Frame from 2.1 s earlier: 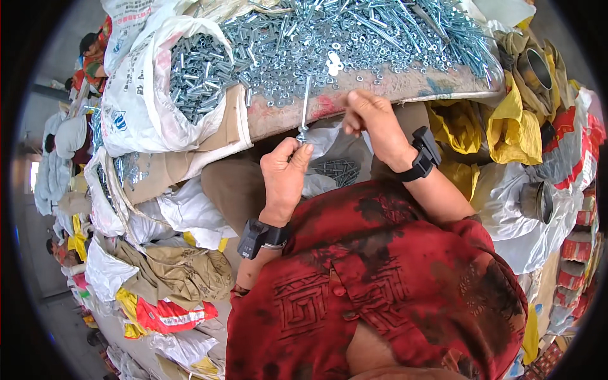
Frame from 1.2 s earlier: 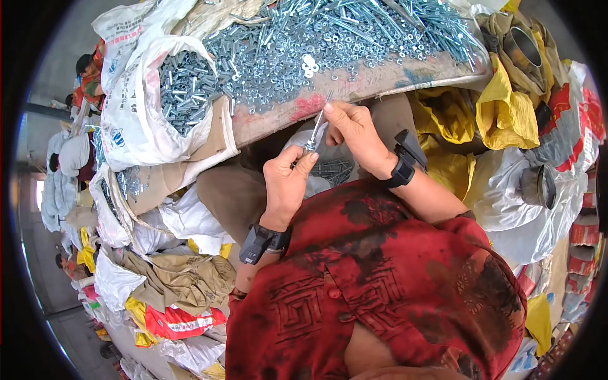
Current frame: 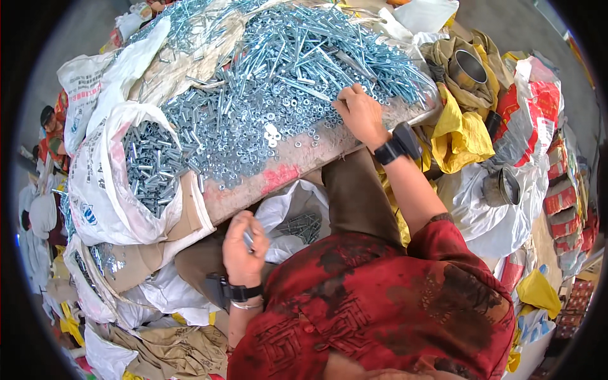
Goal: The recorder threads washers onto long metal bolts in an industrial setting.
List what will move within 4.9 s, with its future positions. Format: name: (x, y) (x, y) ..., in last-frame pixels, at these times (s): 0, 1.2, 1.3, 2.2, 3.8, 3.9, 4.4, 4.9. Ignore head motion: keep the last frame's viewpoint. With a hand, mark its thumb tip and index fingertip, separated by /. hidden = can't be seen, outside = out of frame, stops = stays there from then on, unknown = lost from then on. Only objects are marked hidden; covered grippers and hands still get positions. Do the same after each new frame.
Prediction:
long metal bolt: hidden (275, 210) (280, 222) (261, 209) (247, 205) (238, 205) (291, 208) (291, 191)
handful of short metal sleeves: (248, 241) (245, 238) (250, 241) (280, 240) hidden hidden hidden hidden
left hand: (243, 217)/(248, 217) (232, 225)/(247, 221) (235, 225)/(251, 225) (278, 215)/(285, 217) (262, 211)/(268, 216) (259, 215)/(262, 221) (291, 233)/(279, 234) (300, 224)/(294, 225)
right hand: (337, 101)/(345, 100) (300, 213)/(303, 208) (307, 225)/(307, 217) (289, 166)/(283, 151) (303, 149)/(305, 145) (302, 151)/(300, 145) (302, 184)/(305, 186) (344, 124)/(341, 126)

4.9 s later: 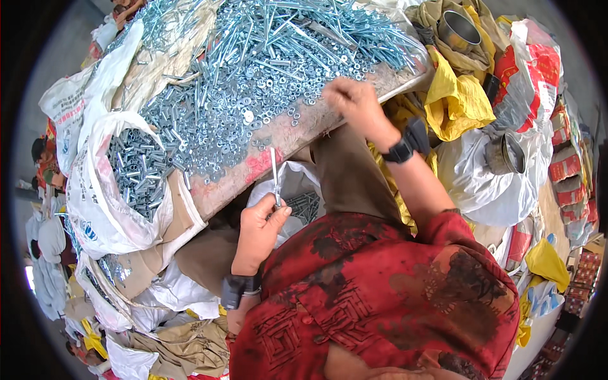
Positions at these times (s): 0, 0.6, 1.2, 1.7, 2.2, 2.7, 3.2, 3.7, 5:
long metal bolt: (275, 178) (266, 182) (292, 170) (278, 176) (289, 176) (272, 189) (295, 184) (256, 190) (300, 183)
left hand: (289, 210)/(283, 213) (284, 210)/(283, 213) (298, 207)/(294, 208) (289, 208)/(284, 208) (293, 208)/(284, 204) (283, 222)/(273, 222) (296, 212)/(286, 202) (264, 219)/(258, 224) (278, 223)/(281, 229)
right hand: (324, 99)/(321, 102) (347, 84)/(345, 81) (345, 83)/(345, 81) (312, 91)/(309, 87) (292, 135)/(289, 137) (269, 152)/(274, 154) (268, 214)/(251, 206) (264, 164)/(250, 183) (293, 195)/(307, 191)

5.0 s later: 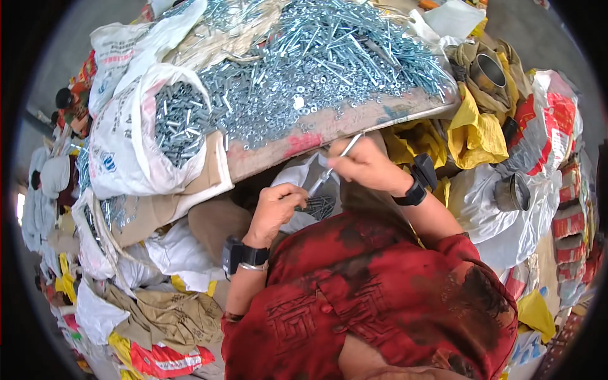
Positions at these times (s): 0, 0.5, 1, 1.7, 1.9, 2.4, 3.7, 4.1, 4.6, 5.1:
long metal bolt: hidden hidden hidden (384, 105) (382, 107) (380, 108) (304, 163) (290, 168) (275, 157) (270, 159)
handful of short metal sleeves: hidden (282, 204) hidden hidden hidden hidden (267, 181) (275, 197) (293, 190) (287, 192)
left hand: (303, 200)/(304, 206) (281, 182)/(287, 183) (312, 103)/(314, 93) (340, 93)/(339, 90) (315, 71)/(318, 74) (314, 64)/(305, 67) (255, 166)/(278, 155) (285, 170)/(292, 169) (293, 167)/(299, 169) (288, 172)/(291, 177)
right hand: (329, 170)/(340, 173) (343, 79)/(350, 79) (385, 86)/(392, 84) (372, 105)/(373, 104) (371, 107)/(371, 106) (369, 109)/(371, 107) (332, 173)/(323, 162) (322, 181)/(315, 168) (334, 116)/(335, 112) (339, 117)/(342, 111)

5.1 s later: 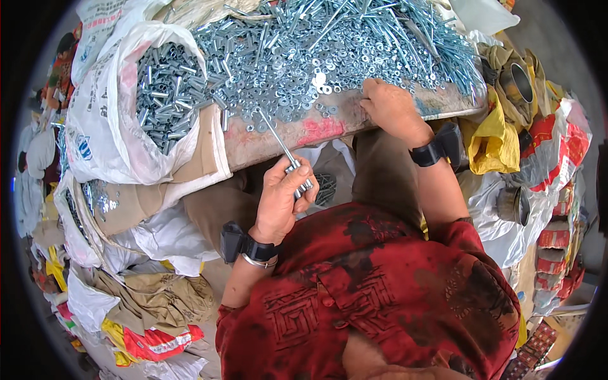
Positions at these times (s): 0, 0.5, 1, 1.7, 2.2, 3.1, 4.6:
long metal bolt: (282, 146) (266, 153) (269, 158) (315, 150) (337, 165) (338, 141) (350, 169)
handful of short metal sleeves: (301, 189) (285, 195) (289, 202) hidden hidden hidden hidden
left hand: (305, 166)/(307, 171) (293, 172)/(294, 174) (296, 180)/(294, 180) (315, 184)/(303, 182) (328, 195)/(316, 190) (342, 180)/(337, 181) (328, 200)/(316, 196)
right hand: (364, 101)/(369, 95) (333, 109)/(334, 103) (326, 100)/(326, 95) (347, 111)/(350, 107) (361, 131)/(357, 135) (406, 79)/(404, 75) (382, 149)/(369, 144)

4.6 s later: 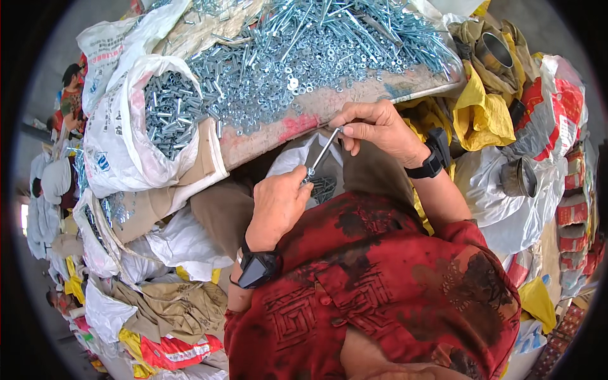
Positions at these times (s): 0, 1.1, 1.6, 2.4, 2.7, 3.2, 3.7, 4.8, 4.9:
long metal bolt: (323, 153) (292, 125) (238, 126) (320, 140) (321, 169) hidden hidden hidden hidden
long metal bolt: hidden hidden hidden hidden hidden hidden (323, 67) (277, 157) (280, 150)
handful of short metal sleeves: hidden hidden hidden hidden (294, 187) (270, 161) (256, 165) (240, 178) (249, 177)
left hand: (310, 186)/(299, 183) (289, 160)/(286, 161) (260, 160)/(259, 170) (305, 172)/(295, 166) (313, 190)/(303, 187) (280, 161)/(284, 163) (245, 144)/(266, 136) (213, 159)/(240, 155) (225, 158)/(253, 155)
right hand: (345, 129)/(334, 127) (287, 144)/(282, 138) (307, 135)/(277, 139) (302, 148)/(315, 153) (305, 177)/(320, 176) (297, 56)/(291, 52) (323, 65)/(321, 62) (323, 137)/(316, 154) (324, 124)/(317, 142)

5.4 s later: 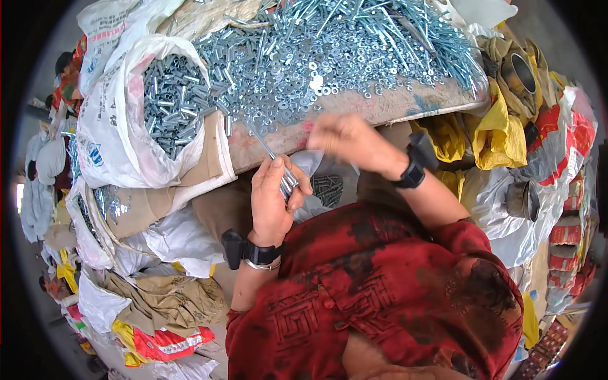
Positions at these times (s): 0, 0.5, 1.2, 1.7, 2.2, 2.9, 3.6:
long metal bolt: (272, 155) (254, 138) (262, 152) (332, 167) (320, 140) (353, 156) hidden
left hand: (275, 156)/(290, 163) (276, 154)/(289, 155) (279, 166)/(287, 174) (318, 190)/(305, 188) (328, 175)/(321, 181) (344, 187)/(333, 181) (281, 154)/(278, 158)
right hand: (308, 144)/(317, 146) (341, 96)/(339, 93) (333, 107)/(336, 97) (357, 141)/(352, 147) (399, 72)/(399, 69) (369, 133)/(377, 127) (345, 153)/(307, 151)

